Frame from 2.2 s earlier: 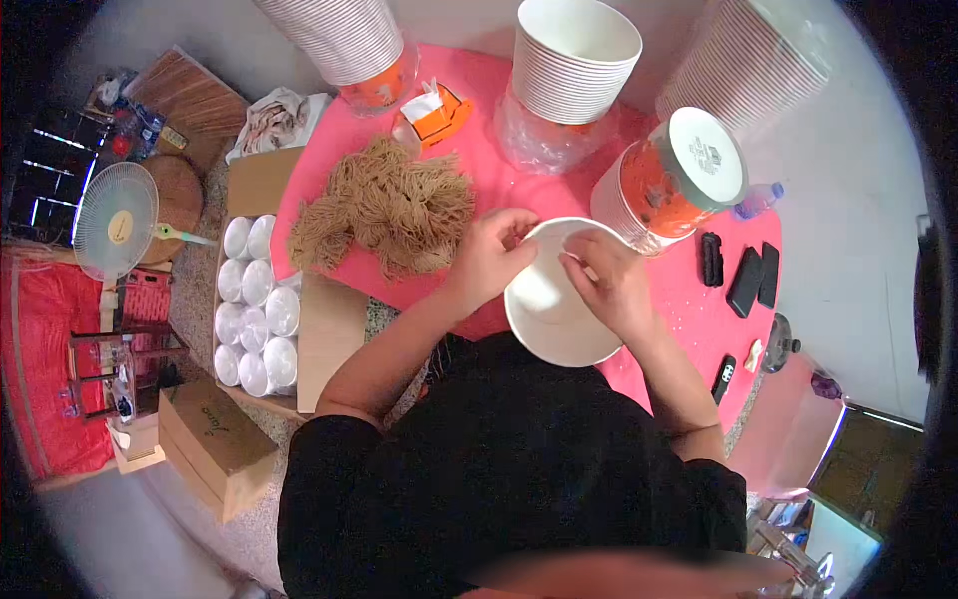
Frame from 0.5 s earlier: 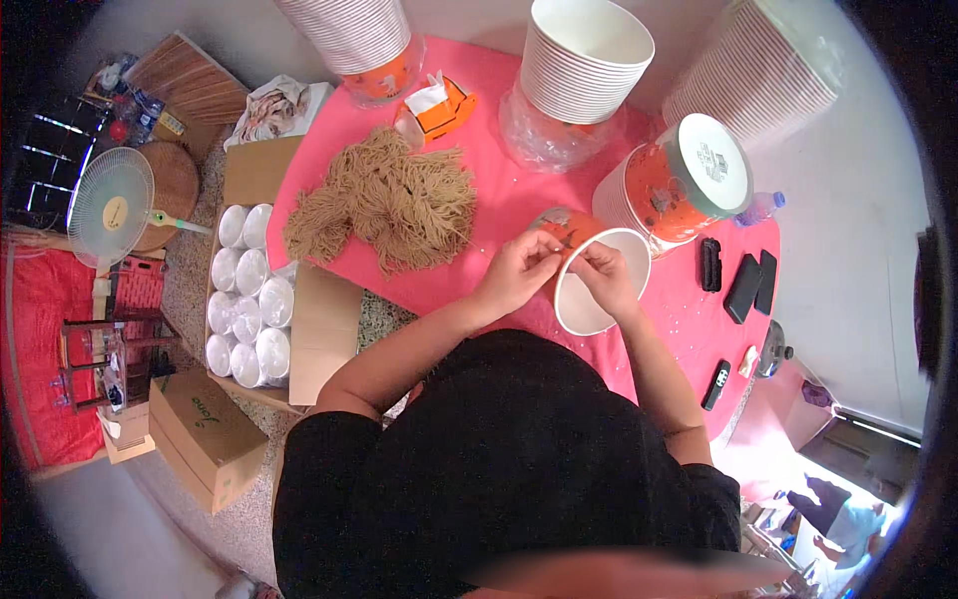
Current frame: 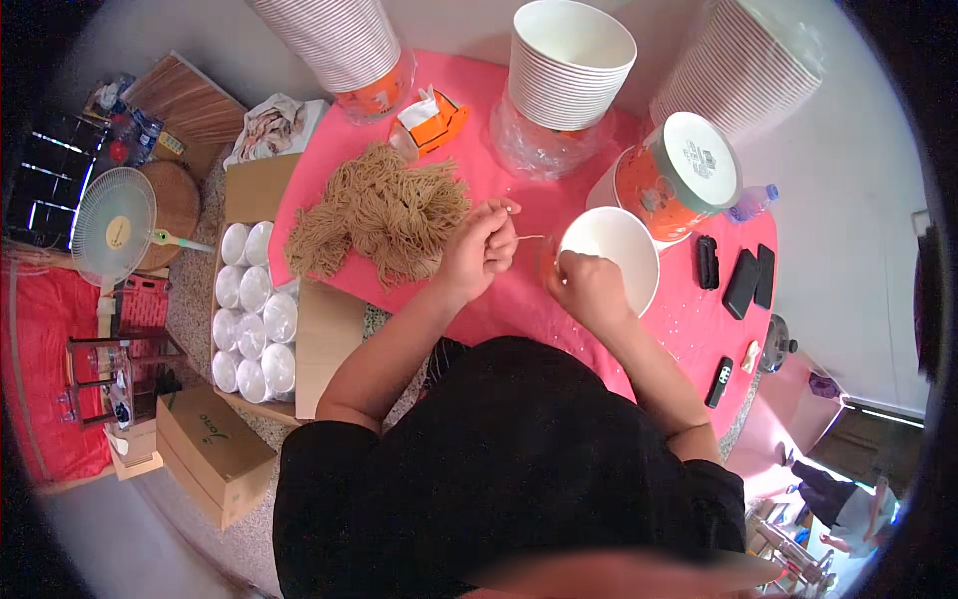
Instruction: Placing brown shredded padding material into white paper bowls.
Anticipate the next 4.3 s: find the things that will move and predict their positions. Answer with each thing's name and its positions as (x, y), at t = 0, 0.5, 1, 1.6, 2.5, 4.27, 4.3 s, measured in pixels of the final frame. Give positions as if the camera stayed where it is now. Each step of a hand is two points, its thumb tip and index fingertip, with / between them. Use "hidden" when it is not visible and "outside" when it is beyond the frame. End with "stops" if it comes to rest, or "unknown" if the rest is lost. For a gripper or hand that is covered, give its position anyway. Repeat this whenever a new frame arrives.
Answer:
orange paper bucket with white interior: (602, 261) (598, 261) (598, 266) (598, 264) (598, 260) (563, 254) (563, 254)
strand of brown twine: (530, 237) (542, 264) (533, 263) (514, 297) (526, 260) (541, 279) (541, 279)
left hand: (502, 213)/(513, 211) (516, 233)/(528, 235) (514, 239)/(522, 238) (495, 261)/(488, 265) (518, 261)/(517, 260) (533, 274)/(524, 267) (533, 274)/(524, 268)
right hand: (554, 268)/(568, 275) (543, 271)/(549, 250) (556, 279)/(552, 259) (559, 295)/(562, 296) (552, 291)/(551, 271) (557, 287)/(548, 262) (557, 287)/(548, 262)

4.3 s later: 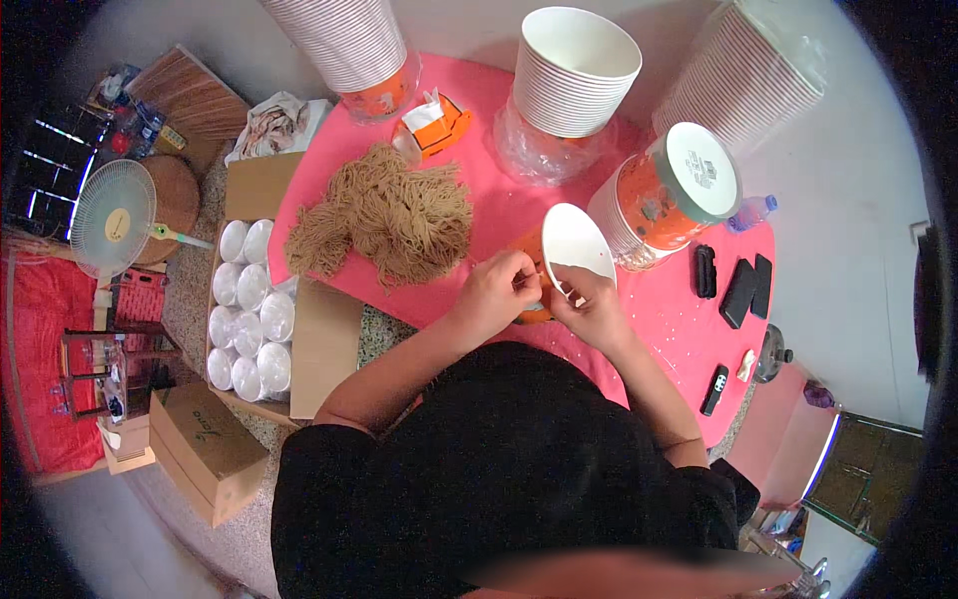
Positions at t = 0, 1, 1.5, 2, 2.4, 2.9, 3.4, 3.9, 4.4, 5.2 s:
orange paper bucket with white interior: (564, 261) (583, 290) (567, 286) (577, 265) (576, 265) (576, 265) (574, 272) (573, 263) stops
strand of brown twine: (542, 285) (533, 293) (581, 259) (576, 272) (542, 279) (535, 274) (540, 268) (530, 269) (530, 257) (527, 257)
left hand: (533, 279)/(525, 273) (537, 299)/(530, 273) (516, 275)/(509, 268) (488, 258)/(503, 255) (518, 249)/(528, 241) (497, 230)/(501, 229) (526, 263)/(534, 263) (515, 247)/(523, 253) (513, 245)/(521, 245) (511, 253)/(512, 251)
right hand: (558, 293)/(549, 268) (542, 292)/(546, 287) (685, 251)/(681, 257) (710, 273)/(712, 276) (564, 294)/(567, 279) (579, 292)/(578, 290) (575, 255)/(572, 252) (547, 275)/(546, 262) (543, 270)/(544, 269) (557, 268)/(548, 253)

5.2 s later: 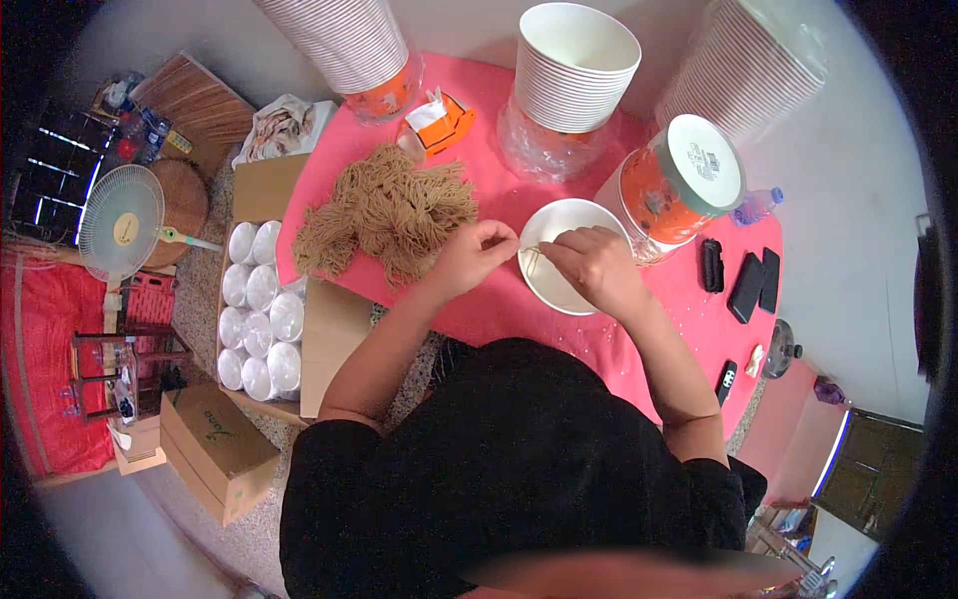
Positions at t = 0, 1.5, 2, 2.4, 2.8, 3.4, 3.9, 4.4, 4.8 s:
strand of brown twine: (531, 253) (526, 252) (532, 250) (532, 256) (533, 259) (537, 254) (535, 259) (540, 265) (550, 262)
left hand: (515, 249)/(516, 247) (519, 245)/(520, 246) (519, 243)/(527, 246) (524, 247)/(530, 246) (527, 249)/(531, 245) (525, 252)/(525, 252) (523, 252)/(527, 250) (529, 259)/(527, 251) (544, 264)/(546, 257)
right hand: (561, 263)/(551, 249) (529, 253)/(532, 252) (539, 251)/(537, 240) (542, 249)/(539, 243) (546, 250)/(545, 246) (556, 250)/(553, 250) (539, 254)/(538, 250) (552, 269)/(556, 273) (560, 266)/(561, 268)

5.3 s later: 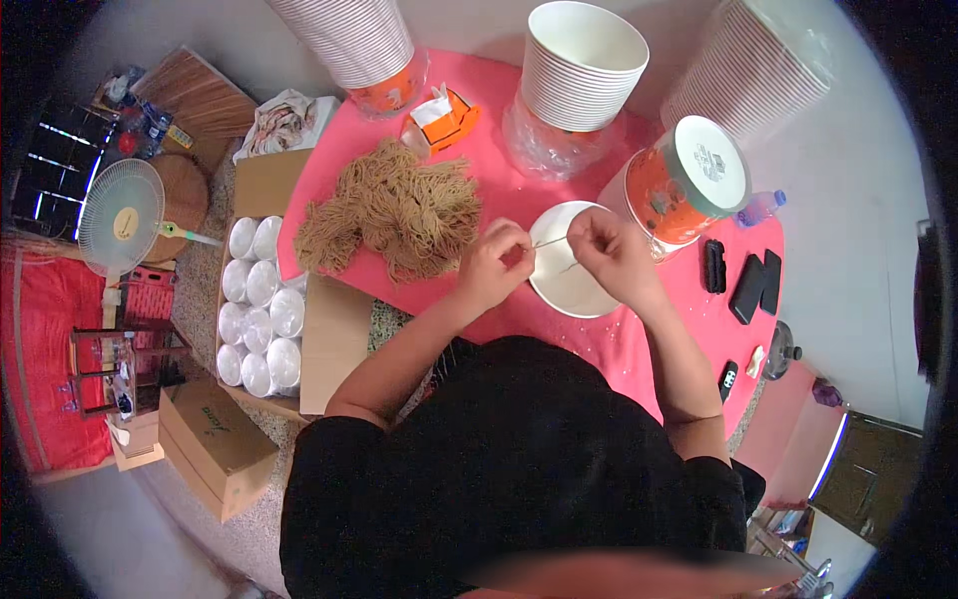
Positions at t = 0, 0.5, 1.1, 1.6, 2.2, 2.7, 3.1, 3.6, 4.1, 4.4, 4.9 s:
orange paper bucket with white interior: (581, 259) (581, 259) (554, 241) (552, 238) (550, 235) (550, 238) (570, 228) (583, 226) (583, 226) (576, 238) (573, 241)
strand of brown twine: (551, 241) (565, 237) (581, 184) (592, 181) (543, 288) (562, 264) (554, 230) (562, 230) (550, 247) (538, 275) (518, 262)
left hand: (531, 255)/(526, 249) (510, 252)/(509, 253) (514, 206)/(507, 204) (538, 281)/(548, 291) (530, 287)/(540, 299) (529, 287)/(533, 277) (525, 284)/(528, 277) (524, 283)/(530, 270) (525, 254)/(531, 242) (516, 263)/(514, 249) (494, 243)/(501, 247)
right hand: (575, 242)/(578, 243) (601, 216)/(606, 219) (611, 202)/(601, 190) (645, 173)/(633, 165) (533, 303)/(519, 281) (577, 261)/(574, 257) (575, 276)/(581, 272) (575, 284)/(582, 279) (560, 295)/(558, 283) (541, 281)/(541, 271) (544, 281)/(544, 263)

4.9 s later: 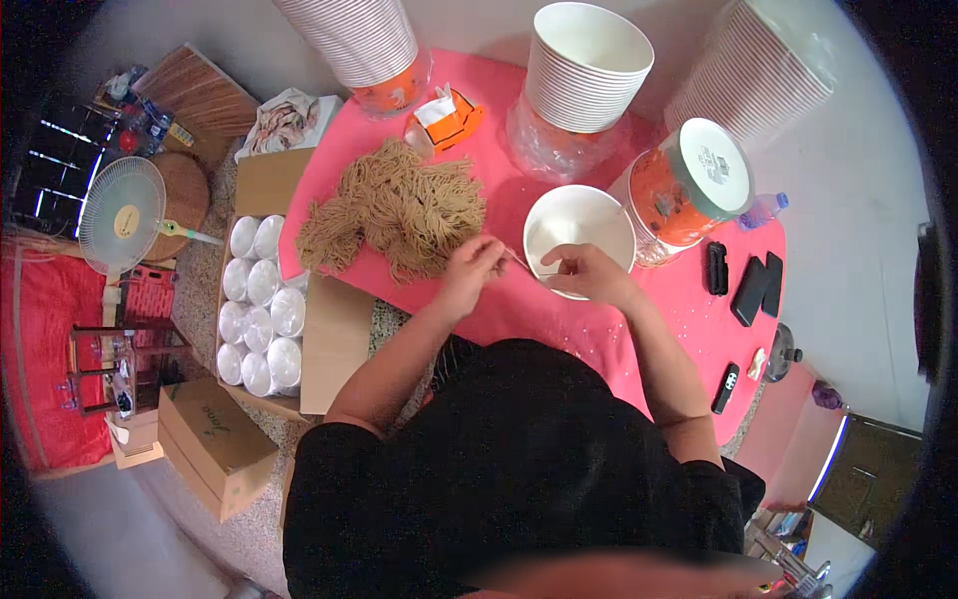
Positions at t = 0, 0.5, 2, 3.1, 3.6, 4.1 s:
strand of brown twine: (522, 264) (536, 244) (553, 247) (546, 253) stops
left hand: (499, 244)/(505, 248) (529, 236)/(530, 216) (541, 257)/(540, 261) (536, 259)/(540, 259) (541, 268)/(540, 267) (537, 262)/(537, 257)
right hand: (548, 282)/(548, 265) (540, 260)/(533, 245) (568, 231)/(568, 224) (554, 255)/(554, 251) (552, 262)/(549, 261) (548, 259)/(548, 265)

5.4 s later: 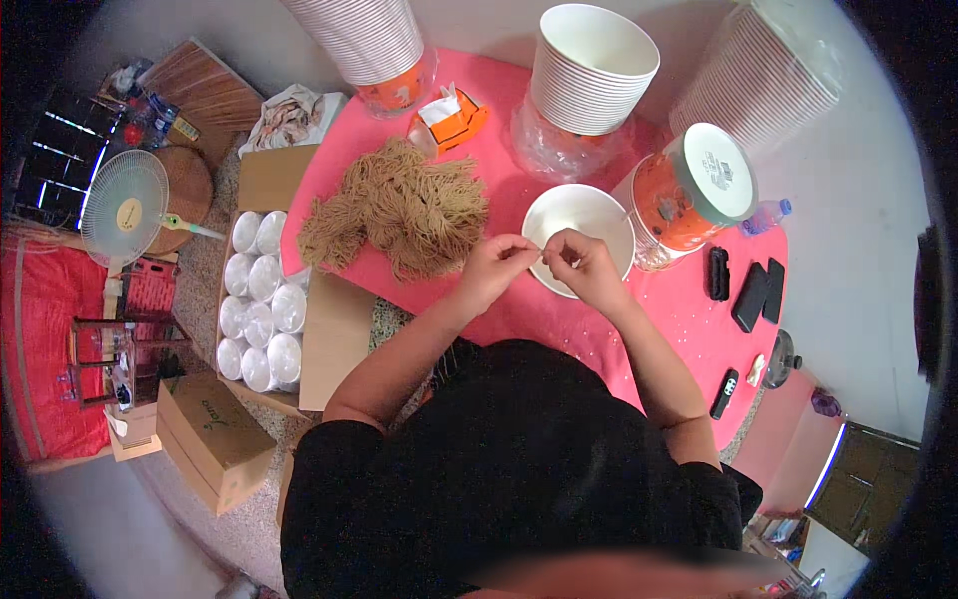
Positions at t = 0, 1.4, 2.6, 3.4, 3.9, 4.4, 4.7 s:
orange paper bucket with white interior: (578, 241) (584, 239) (561, 263) (553, 270) (621, 226) (770, 154) (707, 171)
strand of brown twine: (542, 255) (547, 269) (543, 232) (560, 268) hidden hidden hidden
left hand: (533, 254)/(536, 250) (534, 266)/(532, 263) (514, 246)/(508, 228) (501, 240)/(509, 214) (577, 217)/(620, 221) (567, 241)/(579, 240) (547, 252)/(562, 252)
right hand: (551, 258)/(553, 259) (565, 275)/(565, 269) (584, 233)/(586, 232) (618, 248)/(611, 241) (709, 248)/(707, 217) (856, 174)/(843, 176) (772, 152)/(769, 175)

